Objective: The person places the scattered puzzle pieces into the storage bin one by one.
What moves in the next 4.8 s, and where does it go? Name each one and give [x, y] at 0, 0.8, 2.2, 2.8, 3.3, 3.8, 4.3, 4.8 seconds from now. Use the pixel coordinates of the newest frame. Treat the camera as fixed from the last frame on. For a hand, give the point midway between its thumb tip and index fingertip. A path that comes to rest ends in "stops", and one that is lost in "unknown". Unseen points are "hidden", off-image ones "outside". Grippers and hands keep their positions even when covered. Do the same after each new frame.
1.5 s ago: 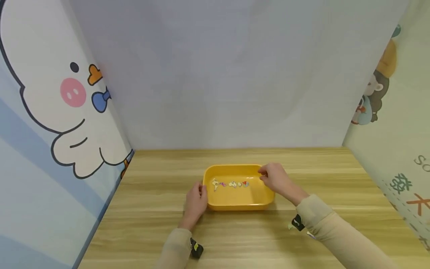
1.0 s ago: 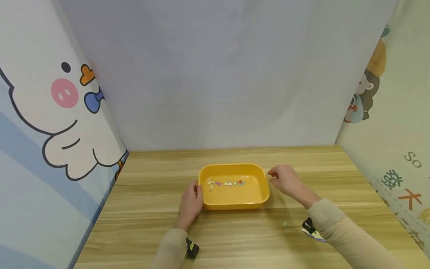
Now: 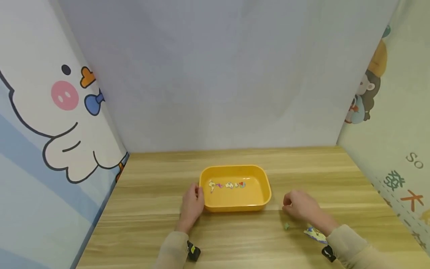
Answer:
small green puzzle piece: [287, 226] hidden [284, 202] [275, 192] [271, 188] [266, 187] [256, 181] [248, 182]
right hand: [278, 204] [278, 218] [276, 200] [269, 188] [264, 183] [259, 184] [249, 178] [244, 178]

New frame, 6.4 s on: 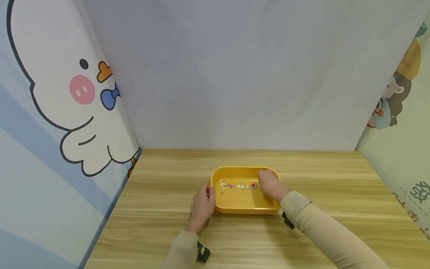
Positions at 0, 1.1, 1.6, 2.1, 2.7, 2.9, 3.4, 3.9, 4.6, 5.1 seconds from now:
purple puzzle piece: [345, 244] [345, 244] [345, 244] [345, 244] [345, 244] [345, 244] hidden hidden [337, 236] [337, 234]
right hand: [257, 180] [258, 180] [270, 178] [301, 211] [323, 228] [326, 227] [328, 229] [326, 228] [324, 226] [319, 222]

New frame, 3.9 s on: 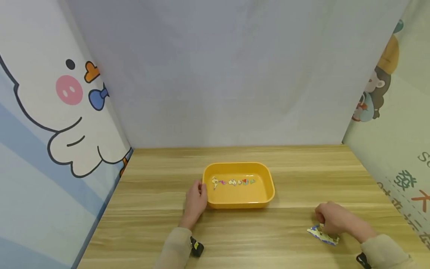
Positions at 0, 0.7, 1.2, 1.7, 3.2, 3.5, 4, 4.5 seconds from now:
purple puzzle piece: hidden [323, 224] [322, 221] [308, 207] [275, 188] [268, 186] [258, 188] [243, 187]
right hand: [316, 219] [314, 218] [309, 214] [293, 200] [264, 182] [258, 181] [248, 182] [234, 182]

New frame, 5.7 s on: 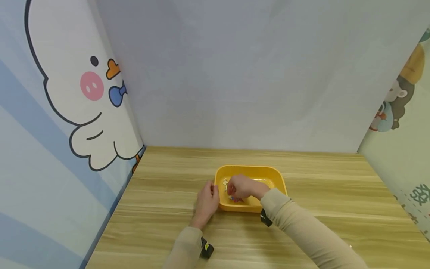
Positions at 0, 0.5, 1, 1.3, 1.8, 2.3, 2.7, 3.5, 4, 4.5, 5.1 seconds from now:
right hand: [229, 192] [227, 195] [227, 194] [228, 195] [236, 188] [246, 184] [261, 186] [299, 199] [314, 217] [323, 236] [325, 235]

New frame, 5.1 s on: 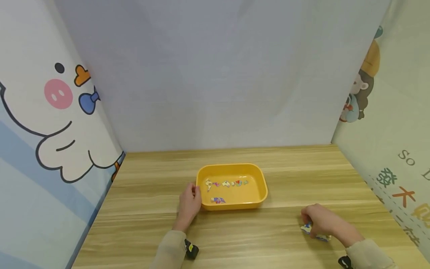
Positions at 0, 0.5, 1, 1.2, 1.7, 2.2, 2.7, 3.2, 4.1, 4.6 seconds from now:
long cream and blue puzzle piece: [316, 233] [319, 234] [304, 228] [297, 225] [277, 204] [266, 190] [252, 184] [244, 185] [241, 195] [241, 196]
right hand: [302, 224] [301, 222] [287, 209] [285, 206] [277, 195] [267, 185] [254, 179] [246, 181] [245, 188] [245, 189]

